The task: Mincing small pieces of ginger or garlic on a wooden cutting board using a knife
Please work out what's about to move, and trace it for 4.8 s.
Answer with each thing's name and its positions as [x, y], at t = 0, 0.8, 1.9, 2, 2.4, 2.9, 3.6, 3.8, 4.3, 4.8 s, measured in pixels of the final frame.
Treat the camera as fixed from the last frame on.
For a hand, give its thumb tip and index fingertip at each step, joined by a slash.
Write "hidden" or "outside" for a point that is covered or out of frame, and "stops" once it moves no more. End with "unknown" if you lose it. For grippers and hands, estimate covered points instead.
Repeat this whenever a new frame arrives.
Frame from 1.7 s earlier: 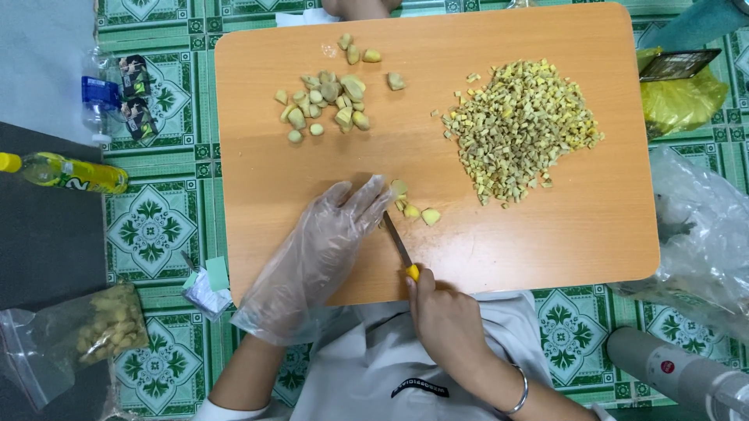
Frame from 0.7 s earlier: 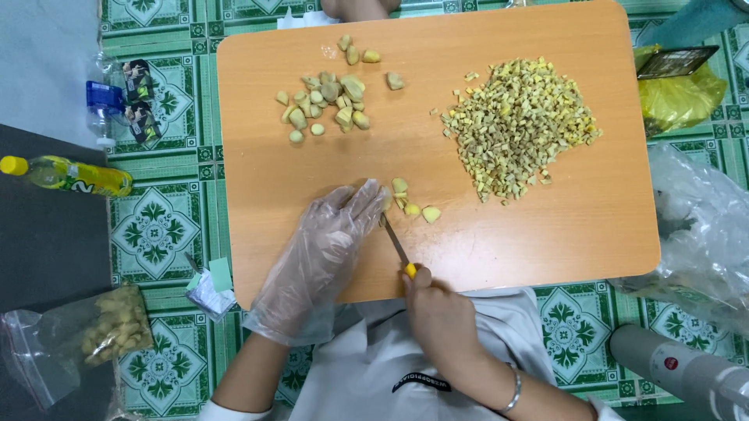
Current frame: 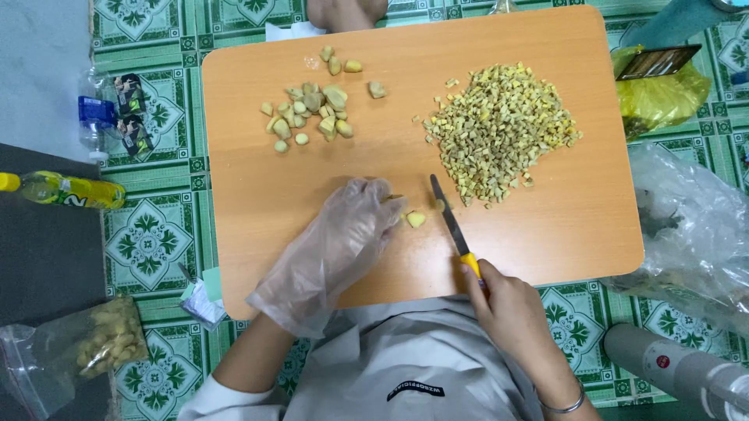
knife with yellow handle: [456, 234] [411, 268] [446, 258] [451, 250] [433, 261] [415, 272] [415, 272] [424, 260] [486, 248] [423, 275]
round ginger slice: [415, 219] [415, 219] [420, 213] [428, 205] [430, 210] [430, 210] [430, 210] [430, 210] hidden hidden
small ginger slice: [388, 196] [382, 175] [378, 219] [378, 218] [382, 231] [381, 230] [384, 242] stops
left hand: [379, 215]/[400, 198] [373, 194]/[383, 172] [368, 229]/[367, 215] [367, 230]/[370, 209] [356, 227]/[374, 208] [355, 254]/[382, 222] [357, 254]/[376, 219] [349, 236]/[360, 210] [435, 218]/[434, 203] [378, 200]/[378, 167]
right hand: [467, 272]/[474, 287] [430, 295]/[434, 283] [466, 286]/[466, 272] [469, 281]/[477, 271] [450, 288]/[458, 270] [434, 297]/[441, 280] [435, 298]/[431, 304] [442, 292]/[442, 285] [513, 290]/[502, 286] [442, 298]/[442, 288]

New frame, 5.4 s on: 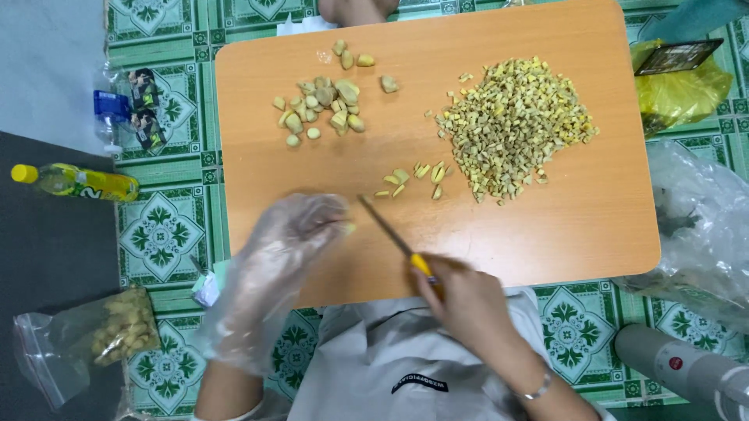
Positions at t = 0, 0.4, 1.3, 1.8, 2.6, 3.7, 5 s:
knife with yellow handle: [404, 247] [429, 249] [421, 252] [424, 250] [422, 252] [450, 261] [432, 250]
round ginger slice: [348, 227] [387, 214] [393, 213] [392, 214] [397, 209] [416, 211] hidden
left hand: [344, 233]/[342, 211] [377, 225]/[377, 206] [386, 238]/[399, 214] [389, 234]/[395, 218] [377, 242]/[393, 199] [395, 171]/[394, 180] [397, 231]/[395, 221]
right hand: [415, 273]/[423, 263] [450, 290]/[457, 281] [441, 287]/[449, 269] [444, 286]/[456, 269] [437, 286]/[448, 268] [476, 292]/[476, 270] [454, 286]/[466, 277]

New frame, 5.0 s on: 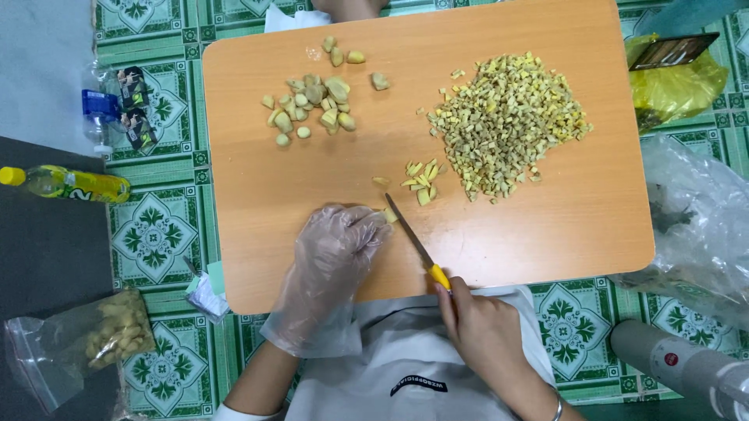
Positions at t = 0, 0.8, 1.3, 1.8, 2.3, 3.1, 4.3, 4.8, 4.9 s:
knife with yellow handle: [421, 250] [409, 240] [414, 249] [409, 248] [410, 244] [408, 243] [413, 272] [448, 227] [445, 230]
left hand: [383, 233]/[380, 224] [389, 228]/[387, 216] [383, 230]/[384, 219] [380, 234]/[384, 218] [394, 225]/[393, 210] [398, 226]/[399, 209] [455, 200]/[441, 200] [401, 216]/[385, 229] [399, 218]/[391, 217]
right hand: [444, 286]/[456, 277] [417, 275]/[440, 276] [426, 288]/[440, 277] [418, 288]/[438, 279] [418, 282]/[441, 276] [417, 278]/[439, 282] [422, 289]/[434, 275] [466, 264]/[478, 248] [466, 267]/[475, 247]

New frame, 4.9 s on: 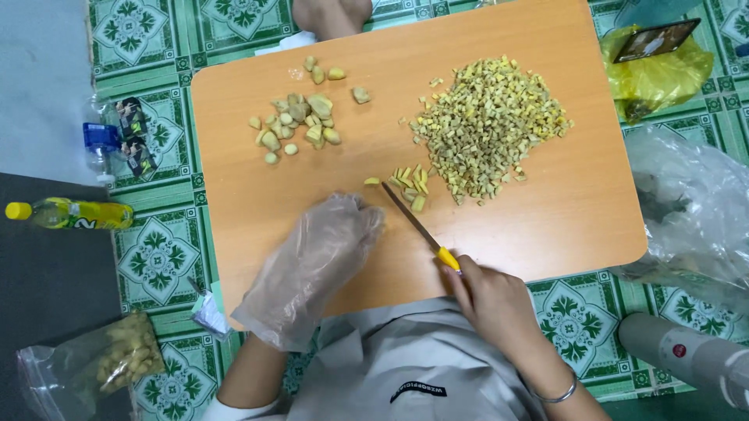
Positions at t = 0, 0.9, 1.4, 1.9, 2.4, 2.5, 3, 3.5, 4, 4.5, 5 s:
knife with yellow handle: [428, 236] [433, 243] [418, 257] [418, 256] [416, 254] [415, 253] [412, 253] [405, 254] [406, 262] [393, 251] [393, 254]
left hand: [374, 228]/[368, 227] [344, 230]/[353, 222] [359, 257]/[369, 219] [360, 257]/[367, 224] [357, 259]/[367, 222] [356, 258]/[366, 222] [353, 254]/[365, 220] [361, 246]/[348, 224] [363, 242]/[360, 229] [365, 242]/[363, 231] [368, 245]/[364, 229]
right hand: [450, 271]/[460, 251] [459, 266]/[466, 261] [446, 280]/[454, 261] [444, 278]/[454, 259] [442, 280]/[452, 261] [441, 281]/[451, 264] [434, 279]/[451, 264] [427, 282]/[442, 268] [428, 298]/[444, 281] [410, 285]/[423, 277] [407, 293]/[422, 283]

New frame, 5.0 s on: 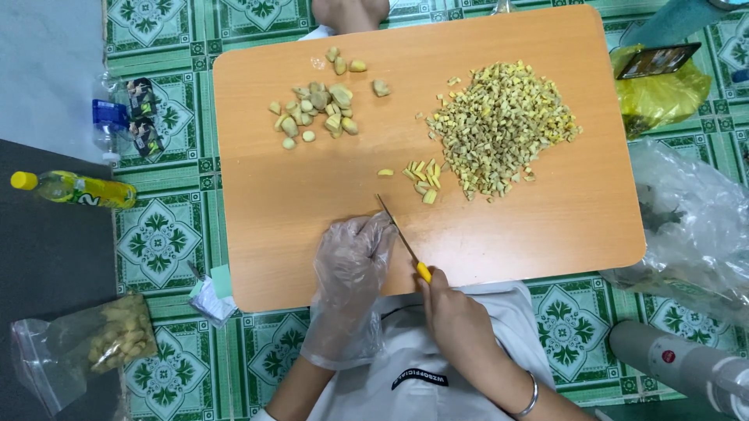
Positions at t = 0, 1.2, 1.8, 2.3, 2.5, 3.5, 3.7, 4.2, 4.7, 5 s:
knife with yellow handle: [408, 247] [489, 224] [439, 221] [474, 230] [459, 240] [479, 237] [470, 239] [466, 241] stops
bunch of ginger strips: [423, 178] [423, 178] [394, 196] [394, 197] [401, 201] hidden hidden hidden [430, 202] [440, 196]
left hand: [391, 234]/[389, 217] [383, 219]/[394, 162] [379, 219]/[383, 189] [393, 214]/[399, 180] [402, 215]/[404, 196] [428, 215]/[431, 204] [417, 211]/[423, 187] [403, 207]/[412, 185] [421, 218]/[427, 192] [433, 221]/[439, 203]
right hand: [421, 286]/[436, 277] [513, 260]/[525, 261] [462, 244]/[468, 236] [499, 269]/[505, 266] [480, 282]/[481, 279] [493, 280]/[496, 273] [487, 283]/[490, 272] [484, 284]/[486, 275] [485, 289]/[490, 277] [478, 292]/[484, 278]

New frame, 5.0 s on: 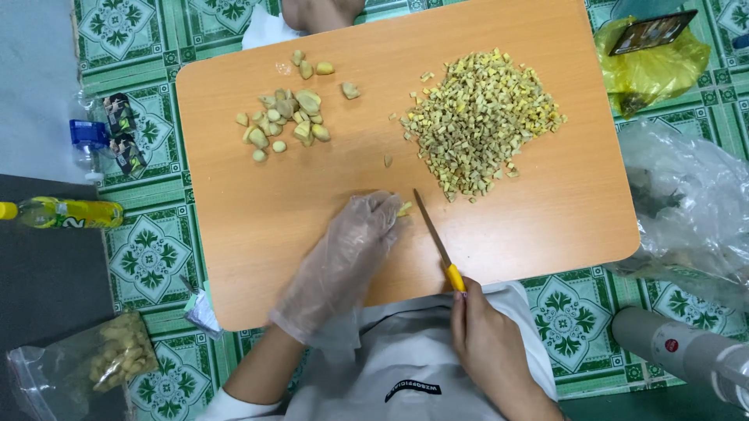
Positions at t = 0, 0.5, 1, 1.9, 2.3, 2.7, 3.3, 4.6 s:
knife with yellow handle: [442, 251] [427, 255] [426, 247] [419, 240] [427, 255] [426, 243] [419, 245] [417, 243]
left hand: [399, 234]/[405, 215] [393, 229]/[392, 198] [393, 232]/[401, 212] [393, 237]/[403, 206] [396, 234]/[402, 210] [393, 238]/[397, 211] [398, 228]/[394, 209] [395, 244]/[410, 224]
right hand: [459, 299]/[465, 284] [448, 304]/[454, 288] [445, 295]/[451, 270] [433, 280]/[444, 262] [441, 302]/[457, 285] [437, 285]/[451, 281] [436, 286]/[446, 273] [426, 281]/[448, 279]

